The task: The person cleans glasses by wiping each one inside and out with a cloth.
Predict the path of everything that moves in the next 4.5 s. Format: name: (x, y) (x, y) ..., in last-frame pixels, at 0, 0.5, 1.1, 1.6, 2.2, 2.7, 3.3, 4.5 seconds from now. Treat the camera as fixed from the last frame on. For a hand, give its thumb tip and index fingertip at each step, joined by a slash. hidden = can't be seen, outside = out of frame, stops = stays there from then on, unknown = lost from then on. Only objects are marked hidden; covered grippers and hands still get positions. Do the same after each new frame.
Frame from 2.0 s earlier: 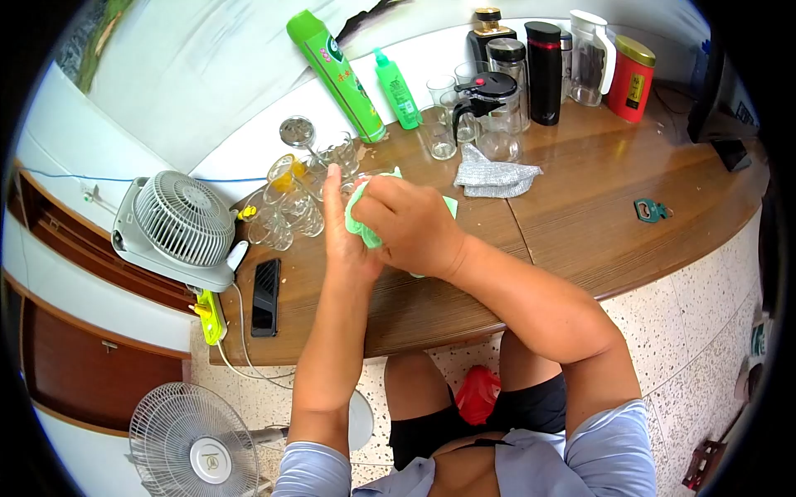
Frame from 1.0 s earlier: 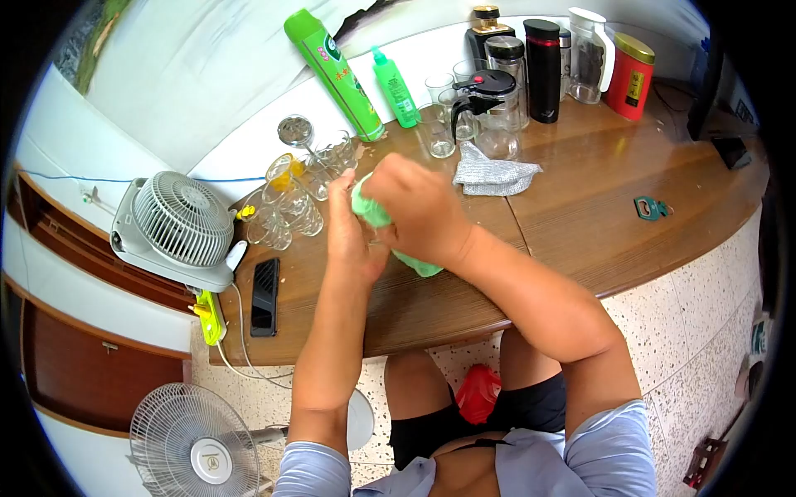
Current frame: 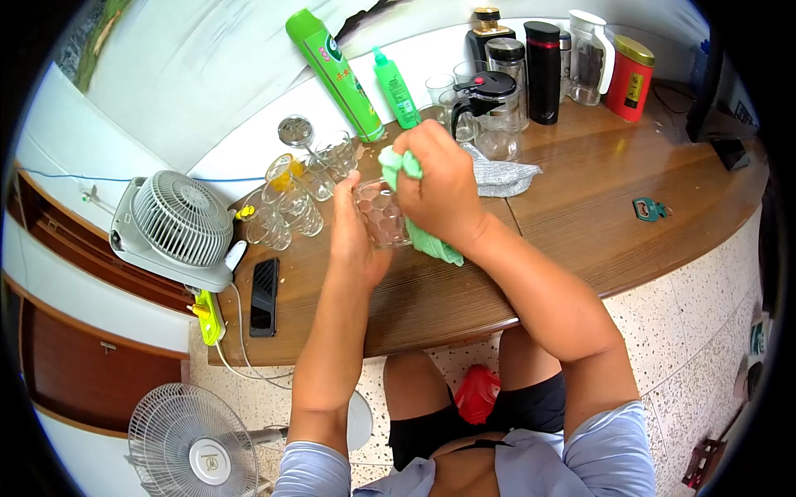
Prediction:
clear dimpled glass: (384, 212) (352, 203) (377, 207) (374, 218) (355, 208) (381, 215) (355, 208) (350, 202)
light green cloth: (417, 224) (366, 221) (419, 227) (384, 216) (380, 219) (414, 228) (381, 204) (364, 222)
left hand: (352, 171)/(390, 176) (320, 172)/(368, 167) (337, 170)/(385, 173) (341, 162)/(389, 169) (318, 174)/(367, 168) (353, 170)/(396, 169) (312, 174)/(359, 170) (312, 176)/(361, 175)
right hand: (404, 164)/(402, 151) (373, 221)/(365, 207) (404, 166)/(401, 152) (381, 202)/(380, 189) (377, 211)/(374, 199) (399, 174)/(399, 162) (385, 203)/(379, 184) (365, 229)/(364, 212)

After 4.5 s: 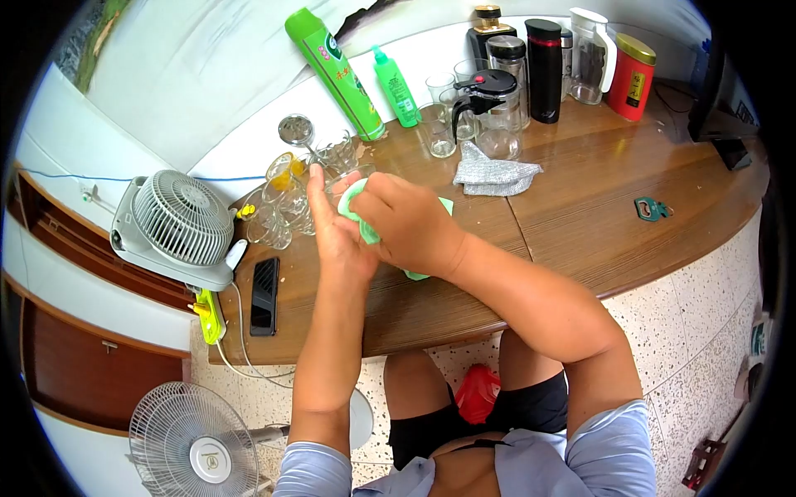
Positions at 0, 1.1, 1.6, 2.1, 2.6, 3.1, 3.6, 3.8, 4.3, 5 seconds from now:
clear dimpled glass: (347, 199) (354, 205) (369, 205) (367, 207) (363, 193) (386, 205) (378, 205) (390, 206) (378, 199) (391, 203)
light green cloth: (361, 219) (373, 221) (412, 239) (399, 248) (400, 250) (407, 242) (392, 260) (400, 255) (398, 258) (409, 242)
left hand: (310, 173)/(359, 171) (318, 170)/(369, 167) (320, 171)/(377, 170) (327, 163)/(371, 164) (301, 177)/(347, 172) (342, 172)/(383, 178) (333, 183)/(367, 183) (354, 178)/(388, 181) (329, 182)/(367, 176) (339, 175)/(375, 180)
right hand: (362, 226)/(361, 209) (362, 214)/(370, 202) (379, 160)/(393, 156) (361, 182)/(371, 171) (371, 178)/(385, 180) (383, 157)/(397, 165) (365, 200)/(374, 197) (373, 179)/(385, 179) (372, 185)/(387, 189) (388, 161)/(402, 173)

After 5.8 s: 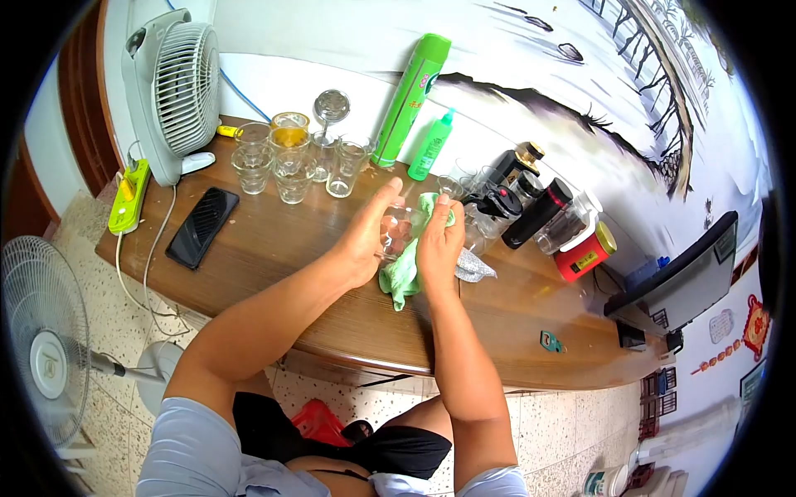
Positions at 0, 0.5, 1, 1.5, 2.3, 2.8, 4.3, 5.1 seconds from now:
clear dimpled glass: (400, 232) (386, 214) (404, 234) (379, 212) (372, 206) (387, 219) (372, 204) (397, 208)
light green cloth: (403, 267) (378, 277) (405, 267) (380, 277) (388, 269) (414, 275) (391, 278) (402, 276)
left hand: (392, 184)/(404, 205) (389, 174)/(395, 188) (401, 191)/(408, 199) (374, 170)/(388, 185) (359, 166)/(386, 177) (396, 179)/(405, 191) (375, 156)/(389, 181) (379, 152)/(406, 185)
right hand: (442, 197)/(434, 212) (389, 215)/(400, 214) (452, 198)/(439, 210) (395, 213)/(403, 215) (429, 204)/(422, 211) (453, 202)/(454, 207) (399, 221)/(410, 222) (427, 206)/(431, 212)

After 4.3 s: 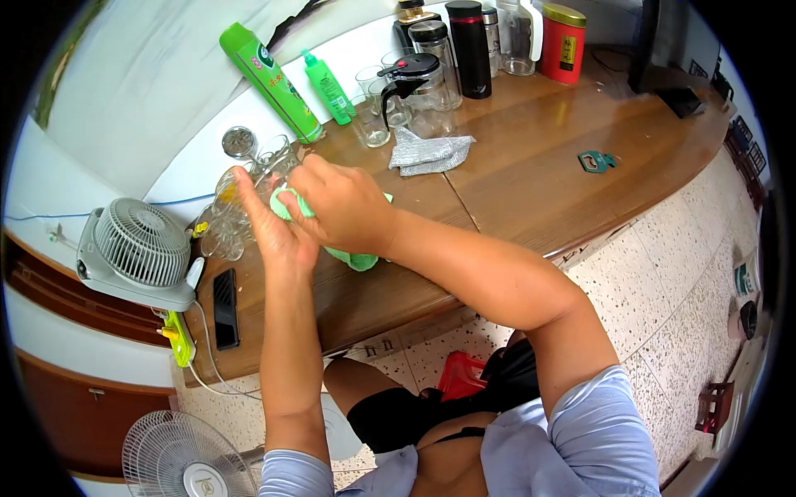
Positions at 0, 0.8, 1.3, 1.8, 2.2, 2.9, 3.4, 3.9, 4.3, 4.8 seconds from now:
clear dimpled glass: (279, 199) (287, 187) (304, 195) (284, 195) (304, 202) (305, 194) (321, 174) (328, 150) (323, 159) (318, 187)
light green cloth: (330, 246) (344, 233) (348, 225) (340, 244) (352, 223) (354, 223) (338, 214) (342, 210) (359, 218) (340, 246)
left hand: (236, 173)/(280, 167) (223, 174)/(277, 164) (267, 165)/(313, 154) (244, 176)/(286, 158) (262, 172)/(310, 157) (258, 181)/(301, 169) (282, 167)/(309, 156) (309, 166)/(290, 138) (302, 174)/(309, 156) (264, 170)/(312, 161)
right hand: (287, 199)/(302, 188) (304, 161)/(319, 158) (307, 143)/(321, 140) (295, 176)/(310, 168) (311, 138)/(323, 134) (305, 147)/(312, 143) (301, 153)/(325, 145) (319, 126)/(355, 140) (311, 144)/(340, 161) (284, 189)/(318, 194)

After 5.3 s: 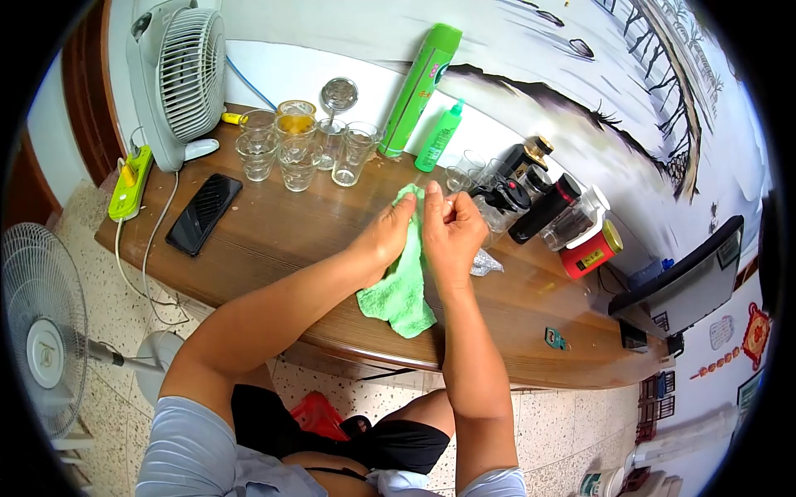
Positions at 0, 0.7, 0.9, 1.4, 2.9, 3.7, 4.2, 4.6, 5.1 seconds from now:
clear dimpled glass: (425, 214) (423, 217) (416, 221) (422, 222) (414, 235) (407, 230) (412, 231) (417, 232) hidden
light green cloth: (400, 280) (398, 276) (390, 270) (391, 278) (386, 273) (380, 265) (381, 271) (387, 275) (374, 260)
left hand: (408, 193)/(421, 205) (409, 190)/(423, 205) (395, 171)/(414, 190) (406, 189)/(426, 212) (399, 182)/(422, 204) (395, 179)/(422, 196) (391, 166)/(411, 183) (401, 181)/(424, 205) (383, 162)/(407, 179)
right hand: (431, 188)/(443, 221) (430, 186)/(441, 221) (405, 195)/(423, 232) (434, 187)/(449, 223) (428, 195)/(438, 230) (412, 199)/(425, 218) (401, 199)/(415, 232) (435, 191)/(436, 226) (394, 207)/(406, 239)

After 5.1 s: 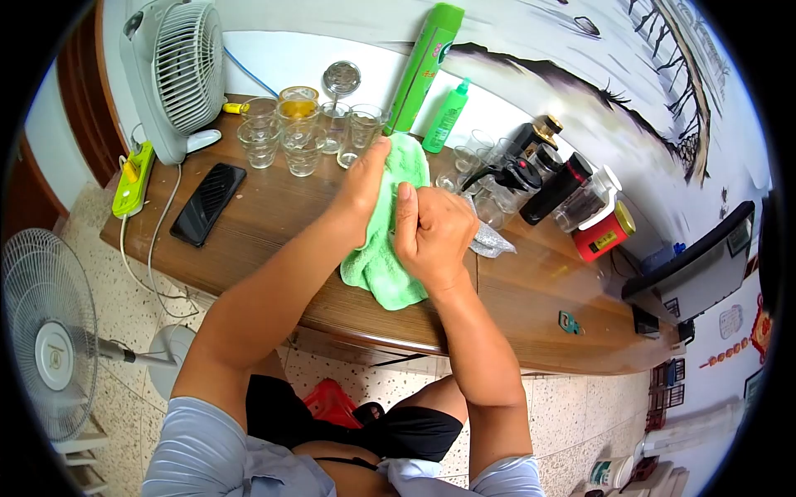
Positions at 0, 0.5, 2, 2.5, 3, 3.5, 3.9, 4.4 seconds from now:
clear dimpled glass: hidden hidden (439, 198) (413, 212) (423, 205) (417, 208) hidden hidden
light green cloth: (382, 242) (398, 260) (399, 262) (388, 253) stops
left hand: (387, 141)/(414, 158) (410, 161)/(429, 184) (415, 169)/(435, 188) (397, 146)/(427, 168) (402, 150)/(440, 176) (397, 153)/(425, 175) (394, 151)/(425, 171) (394, 146)/(420, 166)
right hand: (401, 186)/(415, 220) (440, 168)/(443, 202) (465, 165)/(462, 199) (424, 180)/(434, 214) (434, 171)/(442, 180) (415, 180)/(435, 204) (402, 196)/(420, 218) (402, 189)/(418, 212)

